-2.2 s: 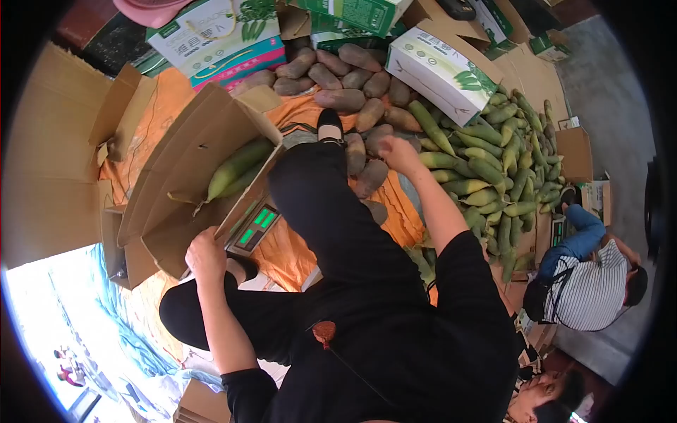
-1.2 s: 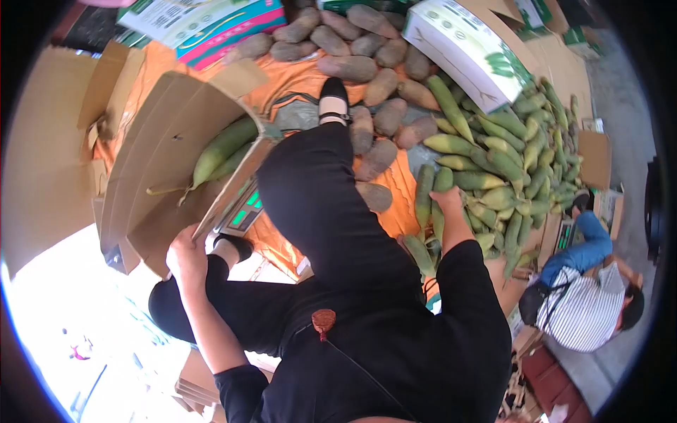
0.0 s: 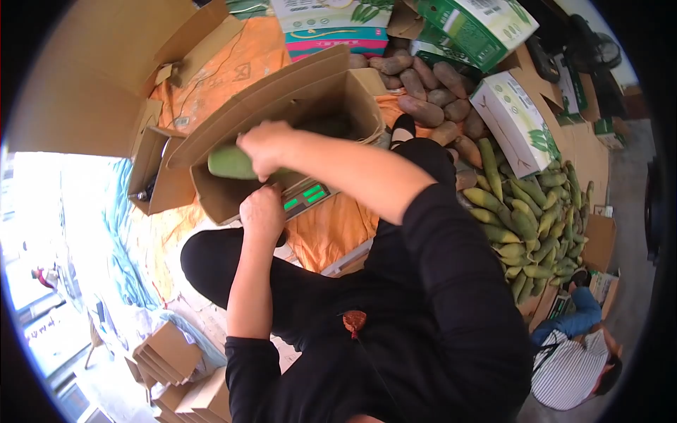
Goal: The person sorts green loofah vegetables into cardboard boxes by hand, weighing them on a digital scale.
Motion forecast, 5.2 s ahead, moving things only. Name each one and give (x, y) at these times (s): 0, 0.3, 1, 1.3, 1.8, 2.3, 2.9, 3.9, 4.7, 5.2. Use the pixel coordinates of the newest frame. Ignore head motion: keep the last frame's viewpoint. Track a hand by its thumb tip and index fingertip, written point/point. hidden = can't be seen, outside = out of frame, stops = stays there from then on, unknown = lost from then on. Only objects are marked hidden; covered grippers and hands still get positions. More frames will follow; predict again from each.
green loofah: (241, 162) (256, 165) (286, 172) stops
green loofah: (455, 238) (455, 238) (455, 238) (456, 236) (451, 233) (457, 153) (252, 151) (274, 160) stops
right hand: (267, 178)/(251, 150) (265, 182)/(258, 173) (469, 200)/(470, 196) (454, 236)/(463, 233) (442, 233)/(455, 232) (451, 167)/(459, 148) (280, 164)/(263, 136) (417, 234)/(419, 229) (428, 204)/(427, 199) (457, 229)/(459, 225)

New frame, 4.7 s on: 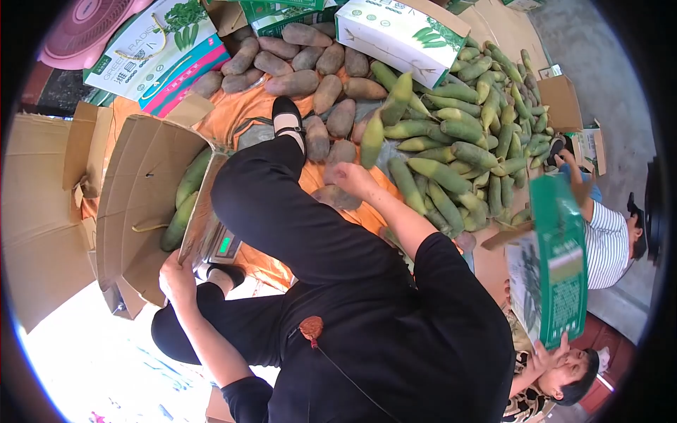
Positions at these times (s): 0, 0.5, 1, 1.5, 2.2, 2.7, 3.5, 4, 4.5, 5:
yellow-green loofah: (371, 140) (371, 140) (358, 151) (346, 169) (171, 167) (190, 236) stops
thick green loofah: hidden (378, 196) (378, 196) (378, 196) (378, 196) (378, 196) (378, 196) (378, 192) (371, 183) (358, 100)
left hand: (187, 259)/(184, 251) (186, 261)/(185, 251) (187, 259)/(185, 251) (187, 260)/(183, 253) (181, 280)/(172, 272) (177, 276)/(173, 269) outside outside outside (184, 296)/(179, 295)
right hand: (336, 176)/(333, 171) (391, 176)/(392, 170) (358, 145)/(374, 137) (354, 164)/(357, 149) (142, 209)/(131, 165) (252, 136)/(253, 129) (386, 198)/(386, 197) (371, 193)/(381, 180) (364, 196)/(374, 183) (343, 129)/(358, 93)

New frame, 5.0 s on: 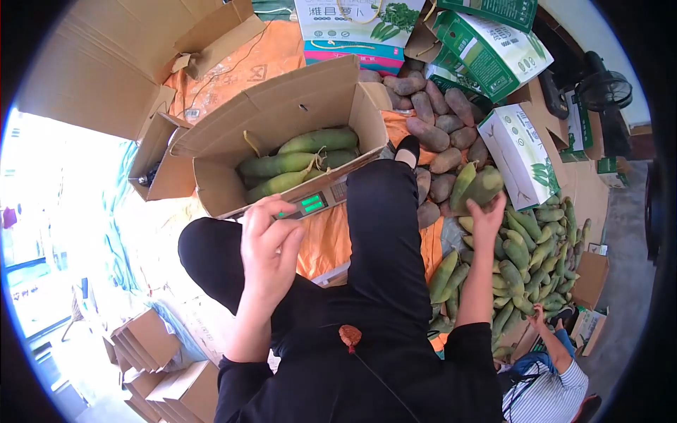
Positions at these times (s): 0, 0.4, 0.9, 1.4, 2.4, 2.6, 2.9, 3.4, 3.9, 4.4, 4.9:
thick green loofah: (483, 188) (408, 97) (324, 136) stops
light green loofah: (442, 275) (442, 275) (442, 275) (442, 275) (438, 272) (431, 264) (430, 256) (433, 249) (461, 116) (328, 165) (328, 165)
left hand: (300, 231)/(298, 227) (299, 229)/(287, 201) (300, 234)/(289, 202) (298, 229)/(292, 197) (279, 202)/(277, 184) (280, 202)/(278, 184) (283, 203)/(281, 186) (284, 207)/(280, 193) (282, 209)/(280, 196) (281, 209)/(283, 196) (283, 204)/(286, 192)
right hand: (470, 201)/(492, 185) (400, 123)/(424, 82) (307, 167)/(321, 133) (472, 216)/(475, 211) (435, 279)/(441, 279) (428, 271)/(432, 270) (433, 257)/(433, 262) (428, 252)/(440, 250) (451, 159)/(483, 116) (372, 144)/(381, 113) (433, 230)/(438, 227)

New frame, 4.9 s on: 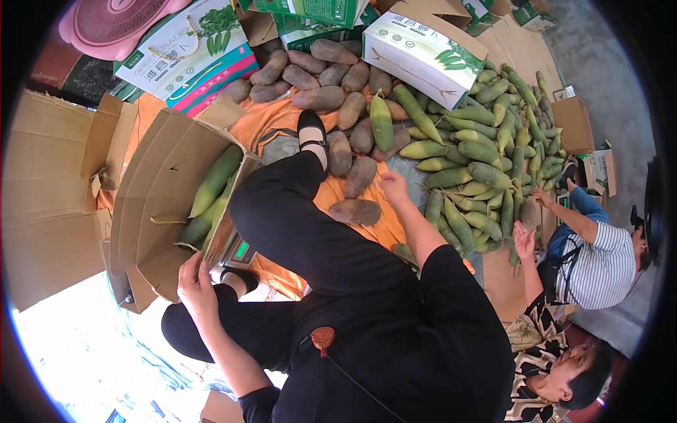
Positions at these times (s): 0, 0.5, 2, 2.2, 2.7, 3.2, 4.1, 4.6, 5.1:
open brown cardboard box: (180, 201) (183, 198) (177, 205) (179, 204) (179, 204) (179, 204) (178, 197) (181, 227) (177, 203)
plump green loofah: (381, 123) (382, 118) (199, 233) stops
curved green loofah: hidden hidden (405, 153) (405, 153) (405, 153) (407, 147) (381, 141) (133, 178) (182, 210)
left hand: (202, 265)/(199, 254) (208, 262)/(202, 255) (208, 275)/(200, 260) (216, 310)/(208, 292) outside (311, 393)/(312, 385) (194, 269)/(189, 254) (189, 272)/(186, 262) (186, 276)/(184, 268)
right hand: (378, 182)/(381, 175) (377, 135)/(396, 127) (247, 171)/(244, 150) (352, 182)/(352, 173) (403, 196)/(402, 193) (408, 171)/(422, 163) (384, 157)/(393, 139) (172, 183)/(136, 144) (183, 211)/(163, 195)

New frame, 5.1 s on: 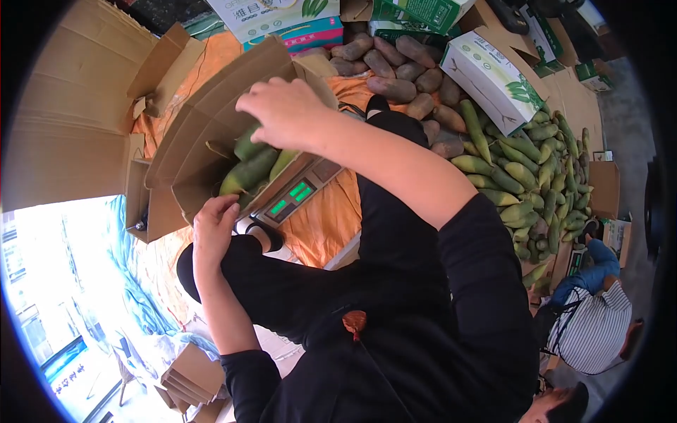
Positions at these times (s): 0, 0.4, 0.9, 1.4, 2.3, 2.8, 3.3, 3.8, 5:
plump green loofah: (248, 172) (248, 172) (248, 172) (248, 172) (248, 172) (248, 172) (248, 172) (248, 172) (221, 144)
curved green loofah: (254, 137) (276, 129) (276, 129) (276, 129) (265, 133) outside (445, 151) hidden hidden
left hand: (234, 207)/(233, 198) (231, 205)/(229, 196) (201, 199)/(200, 189) (168, 208)/(166, 194) (189, 205)/(175, 198) stops
right hand: (264, 135)/(248, 113) (314, 71)/(317, 61) (330, 57)/(333, 46) (331, 60)/(333, 53) (261, 133)/(253, 123) (293, 20)/outside (436, 158)/(451, 153) (302, 90)/(296, 68) (254, 151)/(250, 123)

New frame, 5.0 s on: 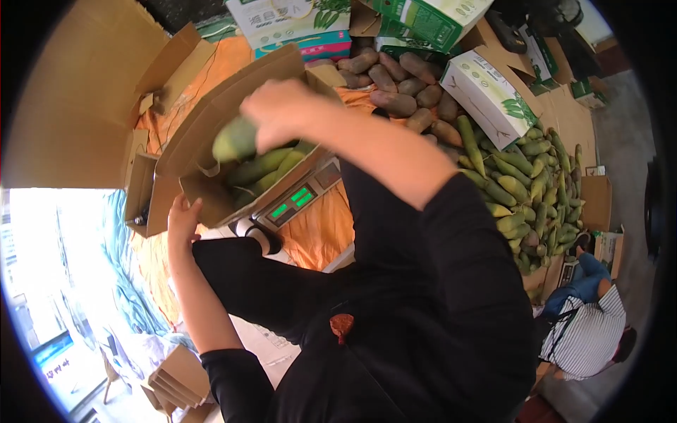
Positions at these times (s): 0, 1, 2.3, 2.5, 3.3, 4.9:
open brown cardboard box: (249, 143) (250, 142) (252, 144) (252, 139) (244, 136) (264, 348)
plump green loofah: (239, 137) (437, 146) (437, 146) (437, 146) (437, 146) hidden
left hand: (199, 199)/(183, 193) (198, 201)/(185, 193) (197, 200)/(196, 211) (198, 201)/(195, 212) (193, 200)/(191, 204) (249, 388)/(242, 388)
right hand: (272, 147)/(267, 121) (427, 120)/(431, 113) (330, 94)/(340, 80) (327, 100)/(338, 86) (325, 88)/(325, 89) (232, 304)/(234, 300)

